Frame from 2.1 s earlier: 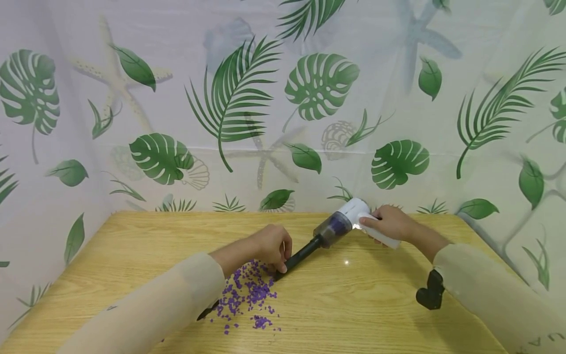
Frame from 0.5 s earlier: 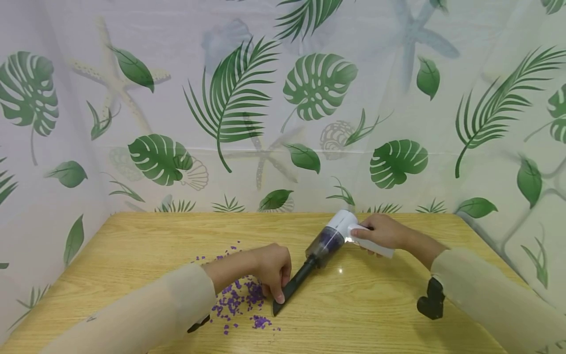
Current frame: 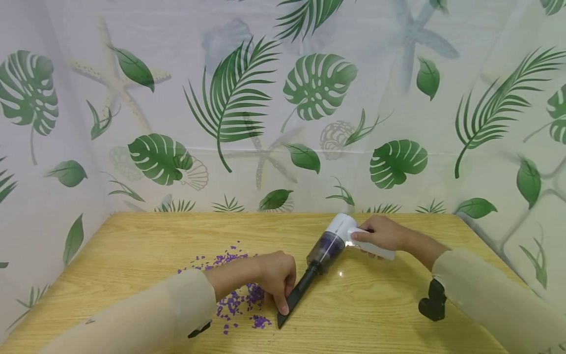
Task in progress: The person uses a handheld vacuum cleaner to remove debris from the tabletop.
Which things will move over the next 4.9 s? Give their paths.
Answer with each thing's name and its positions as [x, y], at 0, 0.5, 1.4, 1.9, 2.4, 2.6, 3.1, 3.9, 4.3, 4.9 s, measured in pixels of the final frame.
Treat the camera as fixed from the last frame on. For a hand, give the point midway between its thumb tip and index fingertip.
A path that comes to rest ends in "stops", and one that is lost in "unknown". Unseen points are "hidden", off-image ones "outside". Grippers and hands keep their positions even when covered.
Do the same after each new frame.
white handheld vacuum cleaner with black nozzle: [330, 245] [324, 248] [324, 240] [328, 235] [329, 230] [329, 228] [328, 224] [316, 221] [309, 218] [312, 218]
left hand: [293, 294] [286, 297] [281, 279] [284, 268] [285, 257] [285, 253] [282, 244] [270, 237] stops
right hand: [358, 237] [352, 239] [353, 235] [357, 232] [360, 228] [359, 227] [358, 226] [347, 223] [339, 217] [343, 218]

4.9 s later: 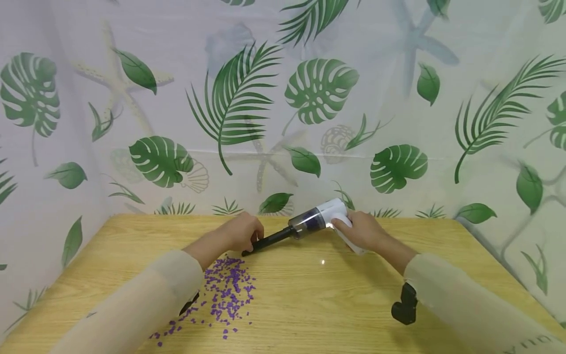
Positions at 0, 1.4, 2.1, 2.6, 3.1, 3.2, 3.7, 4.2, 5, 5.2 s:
white handheld vacuum cleaner with black nozzle: [312, 221] [313, 229] [310, 228] [322, 226] [322, 232] [320, 234] [315, 236] [309, 243] [296, 258] [299, 256]
left hand: [268, 239] [269, 256] [266, 250] [278, 252] [280, 262] [279, 263] [273, 271] [269, 283] [250, 299] [253, 296]
right hand: [343, 221] [344, 229] [342, 229] [353, 226] [354, 230] [351, 231] [345, 231] [342, 236] [331, 251] [334, 249]

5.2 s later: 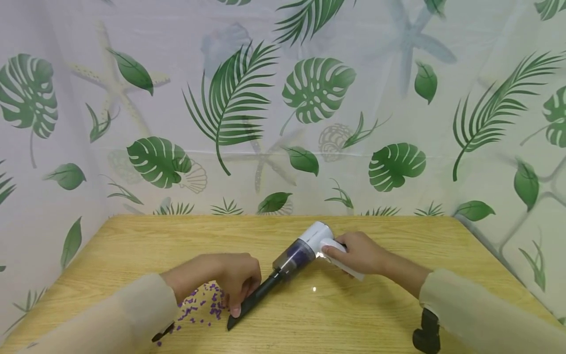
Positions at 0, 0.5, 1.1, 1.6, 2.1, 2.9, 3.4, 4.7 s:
white handheld vacuum cleaner with black nozzle: [298, 255] [306, 247] [310, 241] [309, 235] [306, 230] [294, 228] [285, 229] [253, 230]
left hand: [252, 296] [260, 283] [266, 270] [263, 255] [259, 246] [247, 244] [240, 247] [210, 253]
right hand: [333, 248] [340, 244] [343, 239] [342, 235] [338, 234] [328, 229] [321, 228] [289, 228]

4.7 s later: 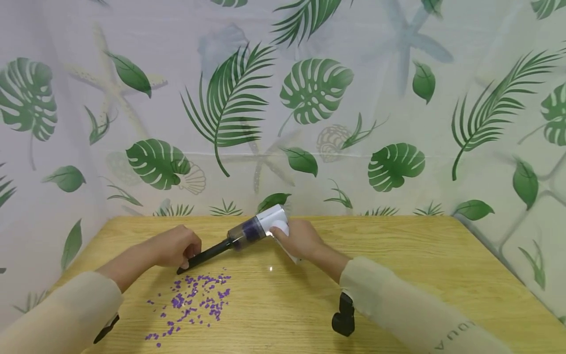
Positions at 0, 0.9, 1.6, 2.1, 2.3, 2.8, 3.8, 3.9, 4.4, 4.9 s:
white handheld vacuum cleaner with black nozzle: [252, 231] [306, 227] [294, 233] [294, 231] [297, 234] [293, 240] [290, 250] [287, 250] [282, 248] [286, 239]
left hand: [210, 255] [262, 252] [250, 259] [250, 257] [253, 262] [250, 273] [247, 289] [244, 290] [237, 282] [241, 264]
right hand: [288, 229] [340, 226] [329, 231] [327, 230] [331, 232] [330, 235] [326, 240] [324, 241] [320, 241] [323, 235]

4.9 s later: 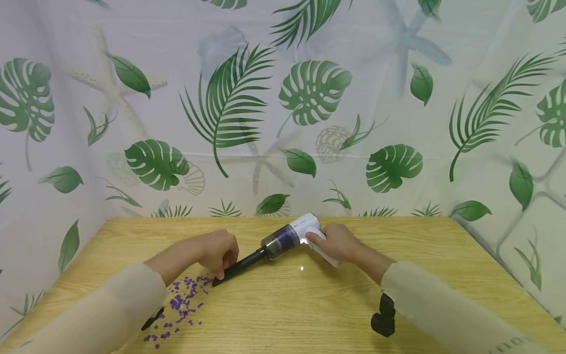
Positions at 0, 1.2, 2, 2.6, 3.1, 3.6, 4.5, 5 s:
white handheld vacuum cleaner with black nozzle: [285, 239] [272, 255] [272, 251] [278, 241] [269, 243] [267, 253] [260, 275] [248, 286]
left hand: [240, 265] [226, 291] [224, 275] [234, 257] [225, 265] [223, 280] [216, 306] [201, 316]
right hand: [322, 236] [312, 248] [310, 250] [313, 241] [306, 244] [306, 252] [302, 272] [292, 286]

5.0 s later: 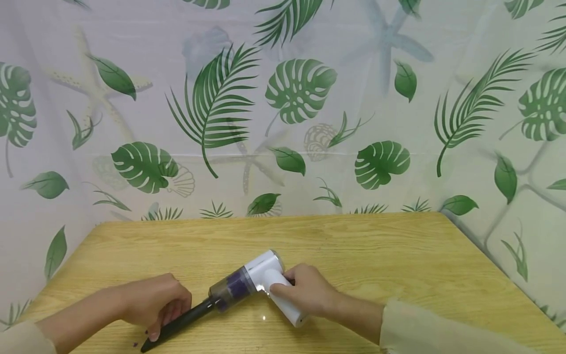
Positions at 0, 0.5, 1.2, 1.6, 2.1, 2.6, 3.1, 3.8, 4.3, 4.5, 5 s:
white handheld vacuum cleaner with black nozzle: [239, 285] [229, 291] [209, 297] [229, 292] [247, 285] [252, 279] [252, 272] [257, 258] [245, 258] [239, 260] [231, 269]
left hand: [191, 317] [181, 323] [160, 325] [177, 311] [203, 300] [209, 288] [212, 277] [219, 260] [209, 263] [202, 268] [189, 283]
right hand: [283, 283] [277, 290] [257, 303] [275, 294] [292, 289] [292, 285] [292, 278] [295, 266] [284, 263] [278, 265] [273, 270]

